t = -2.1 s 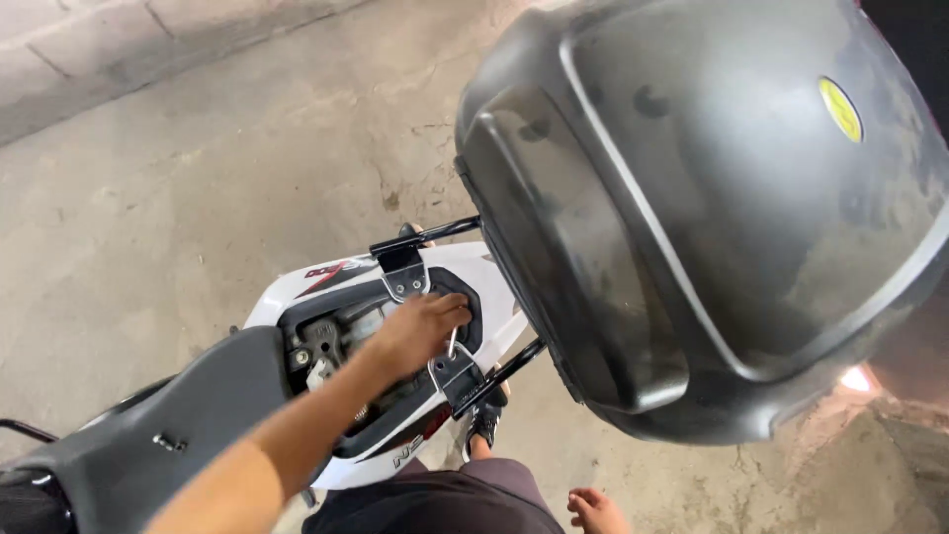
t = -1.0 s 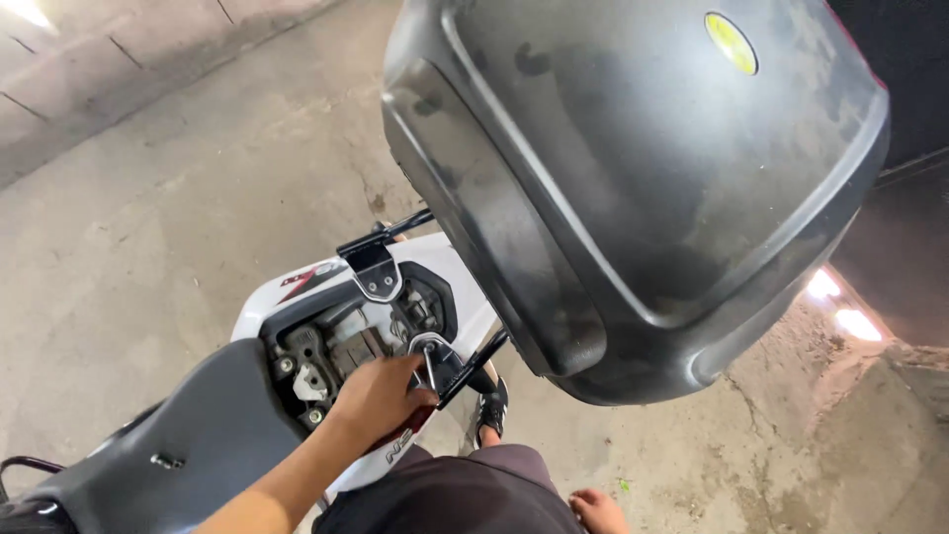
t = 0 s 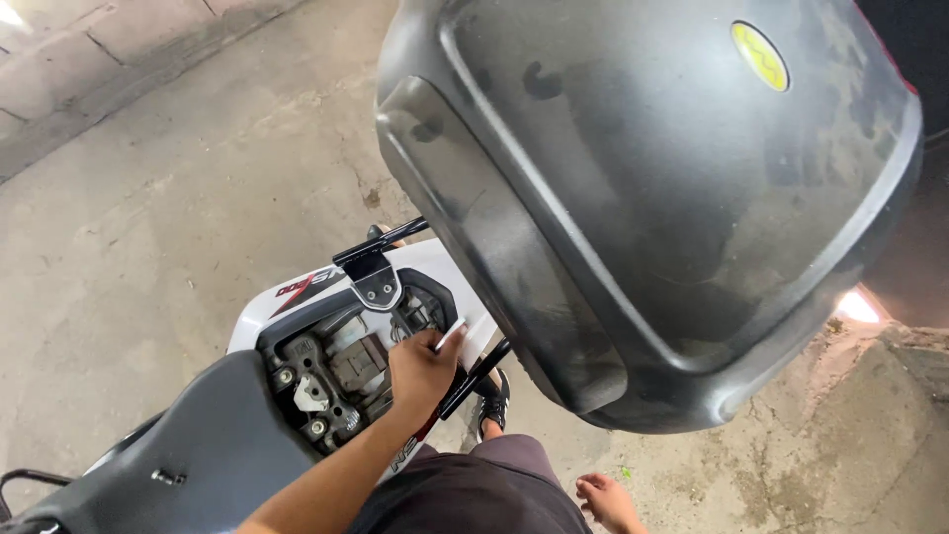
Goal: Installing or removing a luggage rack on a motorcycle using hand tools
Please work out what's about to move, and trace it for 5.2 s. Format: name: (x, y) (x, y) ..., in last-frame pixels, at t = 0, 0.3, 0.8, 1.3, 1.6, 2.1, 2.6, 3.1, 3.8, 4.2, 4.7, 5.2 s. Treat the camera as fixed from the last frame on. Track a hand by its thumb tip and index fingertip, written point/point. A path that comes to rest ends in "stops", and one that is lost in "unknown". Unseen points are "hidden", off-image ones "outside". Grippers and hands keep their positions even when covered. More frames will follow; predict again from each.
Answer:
silver L-shaped hex key: (449, 335) (442, 327) (435, 351) (432, 372) (434, 373) (448, 381) (399, 331) (394, 329) (423, 309) (443, 323) (448, 331) (449, 335)
left hand: (465, 328)/(436, 363) (446, 320)/(417, 322) (432, 331)/(442, 337) (437, 369)/(452, 399) (446, 407)/(423, 347) (457, 400)/(442, 379) (389, 325)/(410, 343) (405, 326)/(403, 337) (436, 346)/(423, 326) (435, 361)/(434, 340) (436, 366)/(435, 351) (439, 362)/(428, 358)
right hand: (579, 479)/(575, 482) (576, 465)/(571, 466) (587, 502)/(586, 507) (556, 473)/(554, 474) (569, 464)/(566, 466) (502, 338)/(501, 333) (495, 327)/(495, 324) (494, 312)/(503, 331) (502, 310)/(504, 339) (503, 309)/(507, 339) (505, 311)/(511, 339) (506, 303)/(505, 333)

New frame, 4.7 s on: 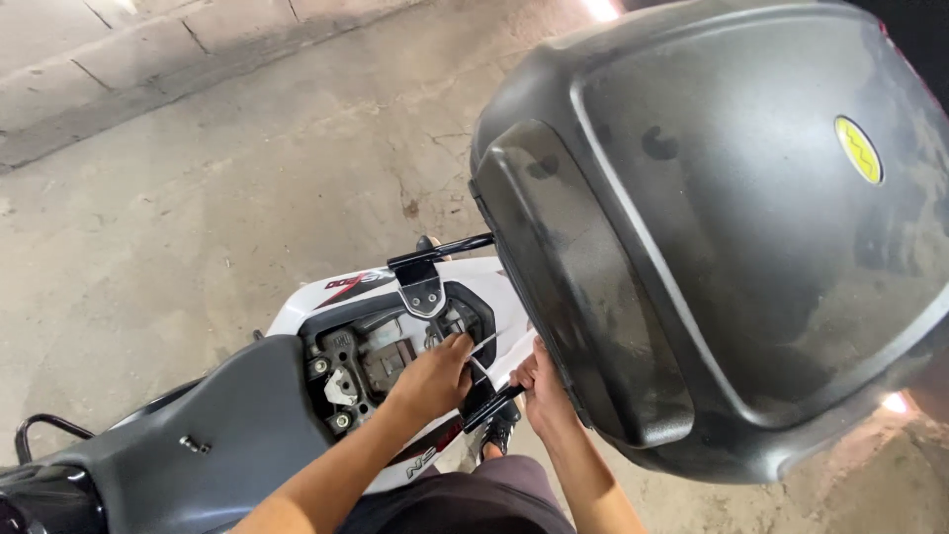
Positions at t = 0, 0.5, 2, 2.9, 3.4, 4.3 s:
silver L-shaped hex key: (480, 346) (480, 350) (215, 461) (184, 491) (161, 493) (159, 470)
left hand: (464, 378)/(466, 363) (467, 374)/(457, 369) (247, 480)/(235, 502) (209, 491)/(201, 506) (192, 491)/(187, 501) (200, 481)/(176, 494)
right hand: (534, 335)/(537, 363) (536, 328)/(531, 357) (245, 494)/(281, 489) (186, 467)/(214, 456) (193, 471)/(211, 459) (294, 470)/(305, 470)

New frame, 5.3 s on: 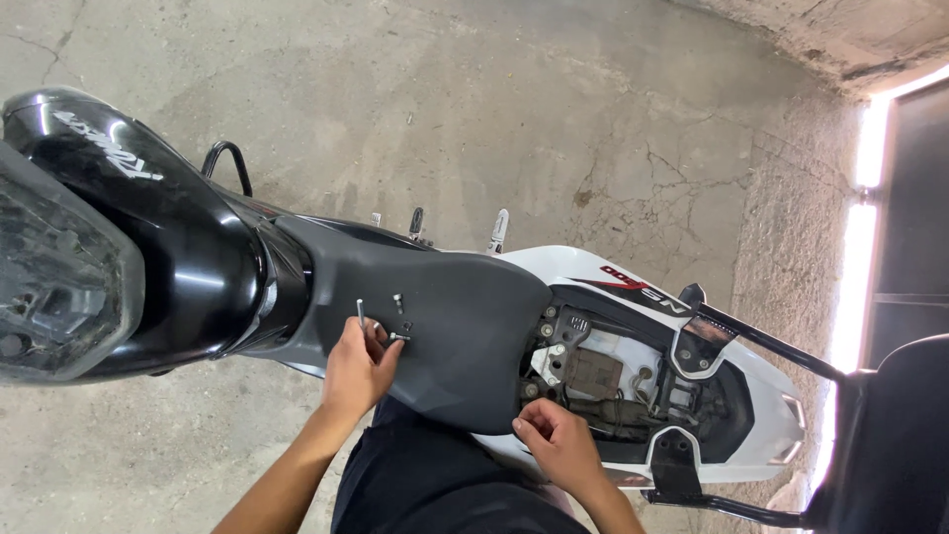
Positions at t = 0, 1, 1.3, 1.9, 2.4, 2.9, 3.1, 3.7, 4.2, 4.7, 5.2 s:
silver L-shaped hex key: (362, 317) (656, 445) (681, 403) (721, 353) (720, 355) (723, 356) hidden hidden hidden (747, 380) (756, 359)
left hand: (395, 348)/(375, 345) (688, 453)/(690, 430) (668, 431)/(670, 423) (562, 356)/(559, 355) (557, 354)/(555, 355) (657, 348)/(653, 340) (756, 386)/(765, 365) (751, 403)/(731, 391) (731, 379)/(747, 369) (738, 381)/(729, 378) (742, 369)/(722, 371)
right hand: (515, 424)/(520, 431) (673, 435)/(664, 433) (691, 402)/(672, 409) (715, 370)/(702, 393) (710, 365)/(693, 381) (700, 358)/(697, 378) (699, 356)/(729, 375) (697, 383)/(713, 384) (722, 387)/(734, 396) (748, 388)/(763, 383) (749, 352)/(748, 357)

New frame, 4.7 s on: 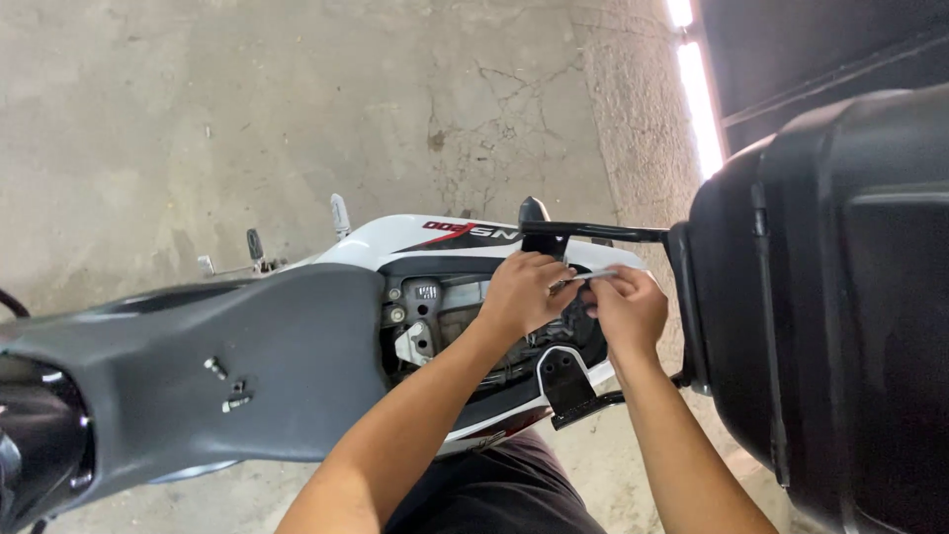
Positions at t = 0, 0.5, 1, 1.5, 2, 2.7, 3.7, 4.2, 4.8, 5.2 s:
silver L-shaped hex key: (590, 276) (588, 253) (578, 274) (580, 271) (596, 277) (560, 415) (570, 464) (546, 417) (522, 370) (509, 343)
left hand: (580, 283)/(572, 283) (577, 271)/(561, 280) (558, 285)/(562, 278) (552, 282)/(552, 270) (558, 287)/(554, 277) (550, 286)/(555, 280) (569, 306)/(569, 280) (562, 301)/(563, 281) (537, 311)/(532, 283) (535, 302)/(544, 283)
right hand: (593, 283)/(608, 269) (582, 248)/(587, 251) (600, 260)/(598, 267) (600, 254)/(598, 260) (615, 248)/(610, 255) (566, 385)/(563, 389) (596, 398)/(591, 402) (555, 315)/(558, 290) (497, 303)/(496, 307) (516, 300)/(521, 303)

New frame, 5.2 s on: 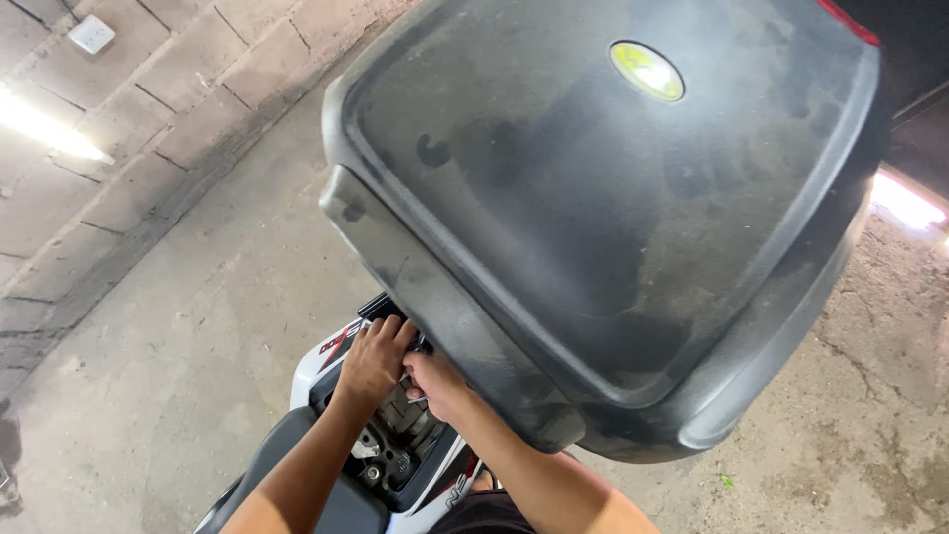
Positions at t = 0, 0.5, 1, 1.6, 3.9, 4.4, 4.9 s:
silver L-shaped hex key: (417, 399) (416, 397) (417, 399) (417, 403) hidden (399, 405) (428, 331)
left hand: (410, 357)/(411, 337) (409, 357)/(409, 337) (411, 350)/(408, 336) (408, 356)/(408, 336) (402, 440)/(417, 417) (369, 417)/(383, 410) (326, 412)/(332, 405)
right hand: (401, 363)/(409, 362) (401, 355)/(412, 353) (404, 361)/(414, 356) (403, 361)/(414, 344) (416, 436)/(417, 437) (418, 401)/(419, 399) (427, 340)/(436, 334)

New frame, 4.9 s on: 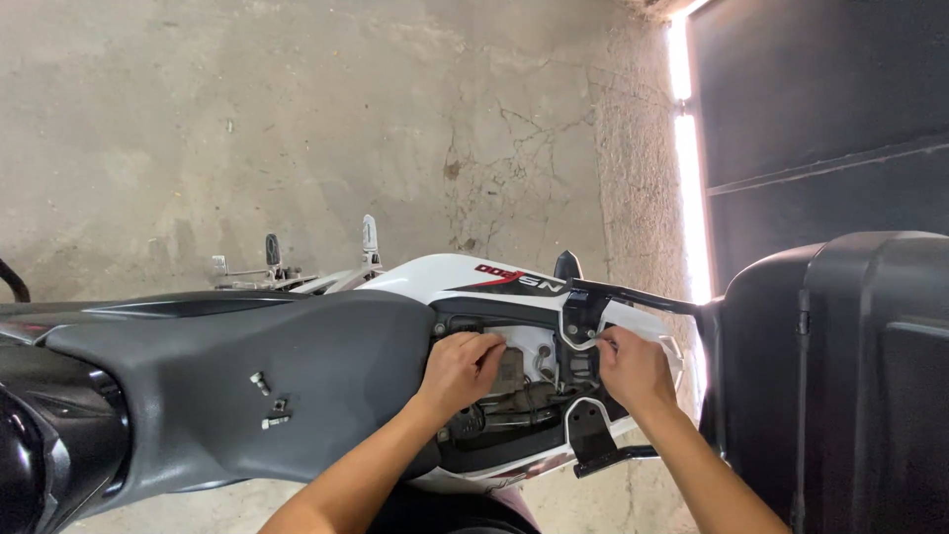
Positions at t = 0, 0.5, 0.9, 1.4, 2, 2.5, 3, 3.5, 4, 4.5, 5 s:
silver L-shaped hex key: (601, 338) (601, 336) (606, 338) (613, 341) (622, 344) (621, 363) (614, 340) (625, 353) (612, 352) (599, 343) (614, 345)
left hand: (503, 344)/(505, 340) (501, 340)/(499, 335) (514, 349)/(519, 337) (613, 363)/(614, 352) (619, 353)/(605, 352) (633, 336)/(611, 339) (612, 344)/(604, 340) (644, 366)/(632, 356) (624, 369)/(612, 351) (619, 356)/(610, 347) (602, 315)/(594, 344)
right hand: (600, 347)/(598, 344) (601, 343)/(603, 344) (600, 331)/(604, 336) (639, 354)/(605, 344) (640, 347)/(622, 359) (627, 367)/(614, 363) (601, 398)/(591, 389) (617, 355)/(614, 352) (596, 364)/(603, 346) (573, 344)/(568, 337) (632, 359)/(629, 338)

